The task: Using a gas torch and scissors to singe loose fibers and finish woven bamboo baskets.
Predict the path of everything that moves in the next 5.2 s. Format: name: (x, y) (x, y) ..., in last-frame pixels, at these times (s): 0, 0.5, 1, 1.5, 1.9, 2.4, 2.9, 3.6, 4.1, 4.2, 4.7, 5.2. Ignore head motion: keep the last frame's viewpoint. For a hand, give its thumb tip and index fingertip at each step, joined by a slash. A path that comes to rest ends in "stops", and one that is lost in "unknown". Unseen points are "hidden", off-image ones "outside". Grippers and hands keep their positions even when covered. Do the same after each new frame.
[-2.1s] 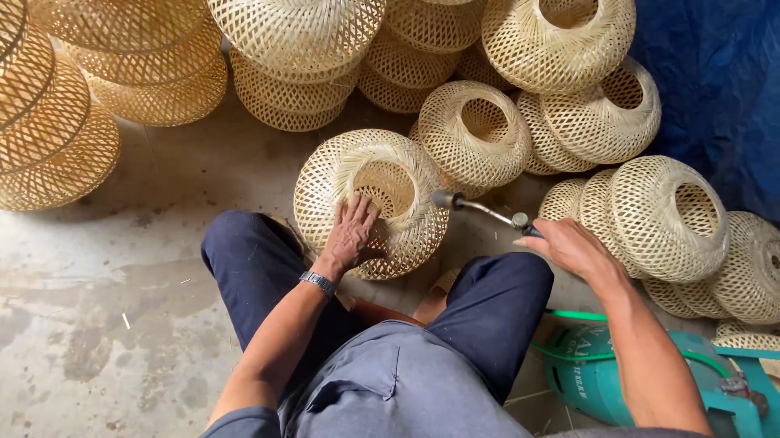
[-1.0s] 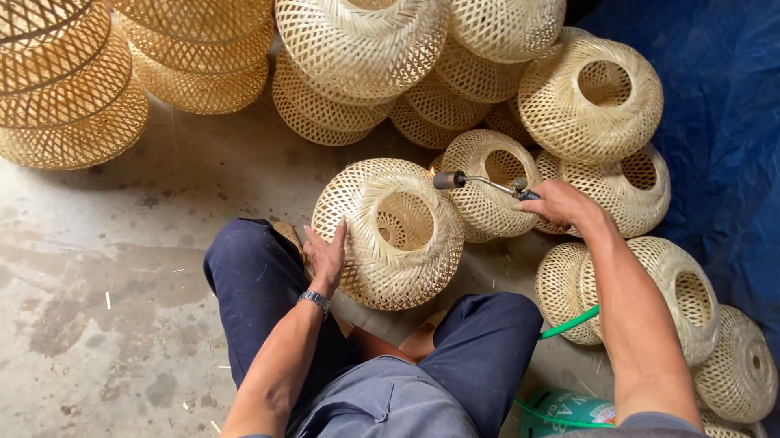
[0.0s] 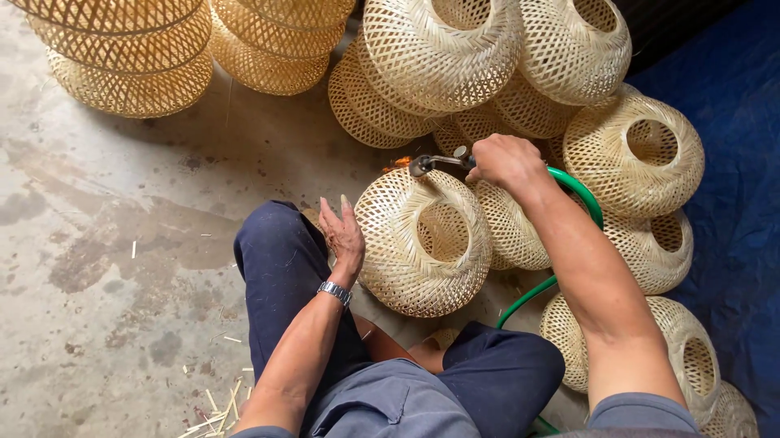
round woven bamboo basket: (422, 242) (430, 238) (430, 238) (430, 238) (430, 238) (462, 207) (447, 190) (455, 200) (449, 204) (456, 196) (457, 203) (453, 207)
gas torch with green hose: (448, 161) (414, 168) (456, 171) (446, 240) (528, 298) (494, 224) (462, 200) (471, 199) (474, 199) (470, 192) (482, 197) (465, 201)
left hand: (345, 202)/(321, 198) (345, 202)/(322, 199) (341, 203)/(319, 201) (342, 186)/(320, 175) (355, 174)/(331, 154) (444, 246)/(451, 201) (450, 234)/(451, 195) (456, 238)/(458, 197) (444, 244)/(455, 203) (439, 242)/(448, 198) (446, 251)/(458, 202) (455, 259)/(465, 205)
right hand: (467, 183)/(487, 168) (433, 190)/(453, 176) (475, 190)/(491, 178) (484, 269)/(499, 260) (556, 339)/(577, 332) (514, 265)/(520, 261) (472, 232)/(481, 221) (483, 228)/(486, 220) (487, 220)/(485, 229) (480, 225)/(488, 214) (492, 222)/(495, 225) (480, 224)/(481, 228)

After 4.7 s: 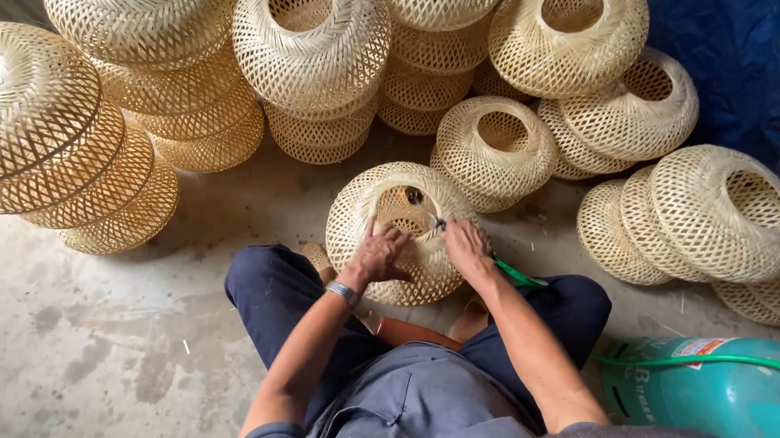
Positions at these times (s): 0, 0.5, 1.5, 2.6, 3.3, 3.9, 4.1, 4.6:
round woven bamboo basket: (401, 232) (395, 240) (394, 245) (394, 240) (373, 199) (392, 153) (392, 155) (404, 151)
gas torch with green hose: (428, 213) (417, 222) (429, 223) (420, 230) (441, 203) (441, 186) (445, 192) (445, 195)
left hand: (415, 279)/(409, 228) (424, 284)/(414, 228) (435, 279)/(425, 238) (410, 295)/(412, 238) (412, 259)/(418, 233) (393, 242)/(412, 215) (393, 243)/(412, 216) (393, 238)/(418, 214)
right hand: (447, 232)/(453, 233) (441, 237)/(445, 240) (448, 239)/(454, 236) (445, 251)/(446, 238) (470, 222)/(468, 219) (470, 211)/(477, 191) (486, 208)/(493, 209) (482, 213)/(489, 210)

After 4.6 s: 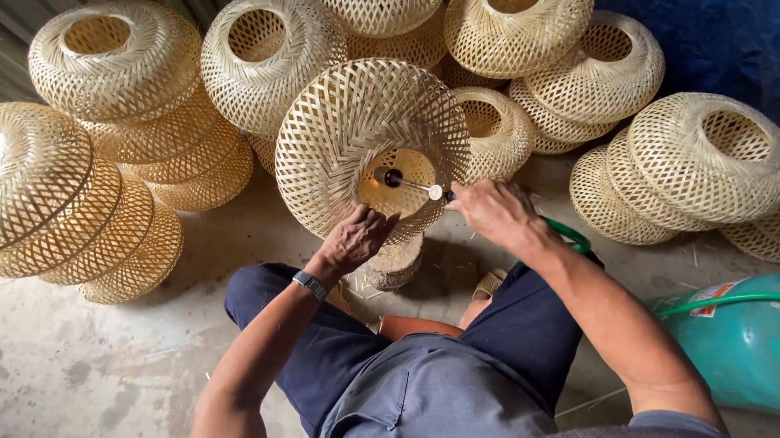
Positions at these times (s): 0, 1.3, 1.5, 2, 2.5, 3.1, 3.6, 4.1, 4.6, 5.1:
round woven bamboo basket: (372, 151) (377, 159) (391, 165) (324, 123) (318, 157) (304, 174) (308, 98) outside outside outside
gas torch with green hose: (419, 187) (430, 209) (414, 195) (554, 152) (477, 215) (470, 225) (543, 148) (545, 172) (520, 188) (528, 175)
left hand: (377, 235)/(397, 210) (378, 236)/(397, 214) (380, 239)/(400, 220) (336, 224)/(331, 188) (256, 143)/(282, 162) (234, 175)/(242, 154) (224, 109)/(252, 85) outside outside outside
right hand: (456, 200)/(464, 196) (452, 214)/(468, 208) (448, 205)/(442, 195) (597, 220)/(580, 219) (527, 240)/(525, 243) (519, 250)/(521, 242) (587, 203)/(597, 196) (586, 230)/(595, 220) (556, 233)/(572, 241) (572, 225)/(565, 236)

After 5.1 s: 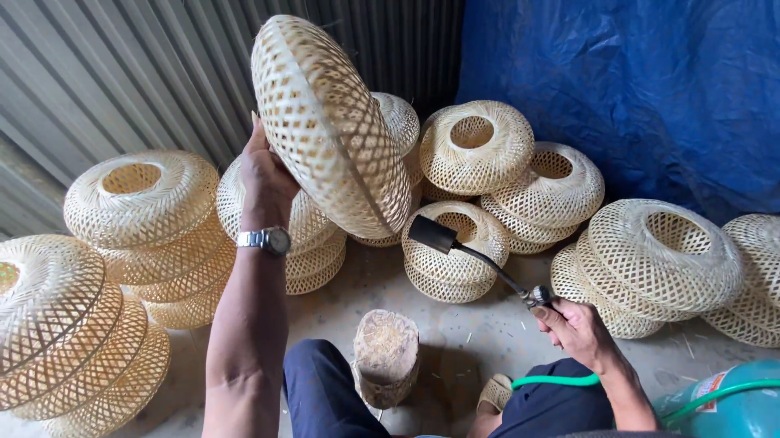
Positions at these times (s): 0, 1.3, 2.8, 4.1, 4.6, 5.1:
round woven bamboo basket: (331, 127) (349, 140) (340, 165) (376, 165) (367, 144) (382, 177)
gas torch with green hose: (495, 268) (498, 271) (497, 262) (502, 273) (501, 281) (491, 299)
left hand: (254, 116)/(285, 105) (289, 140)/(309, 137) (289, 160)/(317, 165) (307, 152)/(330, 153) (289, 154)/(337, 150) (320, 162)/(332, 190)
right hand: (541, 310)/(538, 320) (540, 318)/(544, 325) (531, 317)/(538, 325) (535, 326)/(542, 323) (542, 338)/(543, 337) (532, 348)/(537, 339)

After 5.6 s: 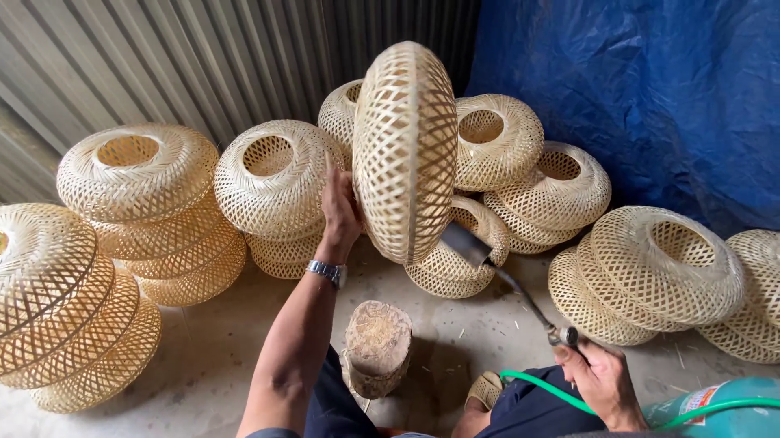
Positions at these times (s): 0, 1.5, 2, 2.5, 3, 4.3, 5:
round woven bamboo basket: (405, 152) (398, 182) (386, 178) (397, 192) (383, 190) (375, 170) (377, 179)
gas torch with green hose: (522, 296) (518, 287) (515, 289) (532, 267) (544, 246) (514, 163) (463, 154)
left hand: (329, 155)/(359, 182) (317, 175)/(356, 189) (314, 175)/(334, 200) (356, 182)/(364, 205) (412, 227)/(386, 215) (401, 251)/(401, 238) (395, 258)/(395, 252)
right hand: (562, 344)/(557, 343) (558, 342)/(560, 340) (561, 335)/(563, 341) (579, 322)/(584, 327) (596, 292)/(610, 295) (563, 201)/(593, 213) (510, 187)/(545, 183)

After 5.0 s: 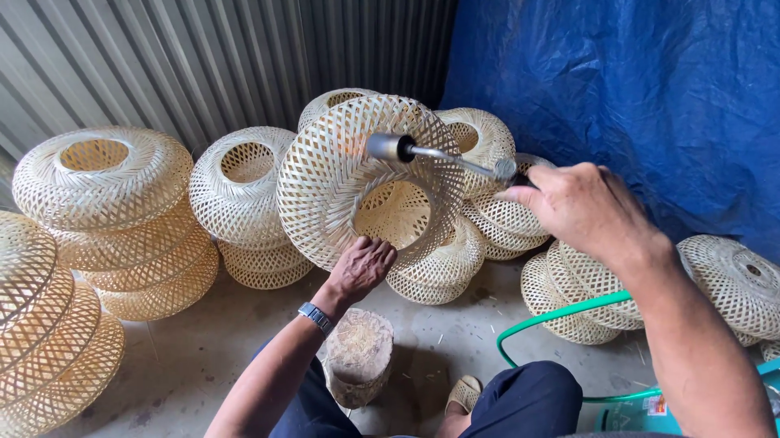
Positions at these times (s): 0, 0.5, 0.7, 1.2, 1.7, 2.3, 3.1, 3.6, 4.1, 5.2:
round woven bamboo basket: (370, 185) (358, 181) (362, 213) (387, 165) (385, 202) (392, 188) (392, 212) (374, 238) (356, 254) (345, 265)
gas torch with green hose: (463, 163) (576, 214) (534, 263) (542, 275) (518, 282) (518, 273) (526, 270) (537, 224) (539, 202) (468, 205)
left hand: (386, 264)/(386, 257) (380, 243)/(361, 204) (335, 167)/(360, 178) (330, 155)/(346, 148) (331, 164)/(348, 188) (320, 171)/(357, 189) (334, 193)/(355, 198) (320, 227)/(328, 236) (294, 240)/(313, 239) (263, 299)/(290, 286)
right hand: (508, 196)/(540, 193) (621, 266)/(631, 275) (583, 306)/(589, 305) (593, 321)/(595, 312) (568, 323)/(571, 313) (570, 317)/(572, 302) (579, 310)/(579, 294) (592, 262)/(593, 253) (595, 234)/(599, 236) (527, 229)/(530, 223)

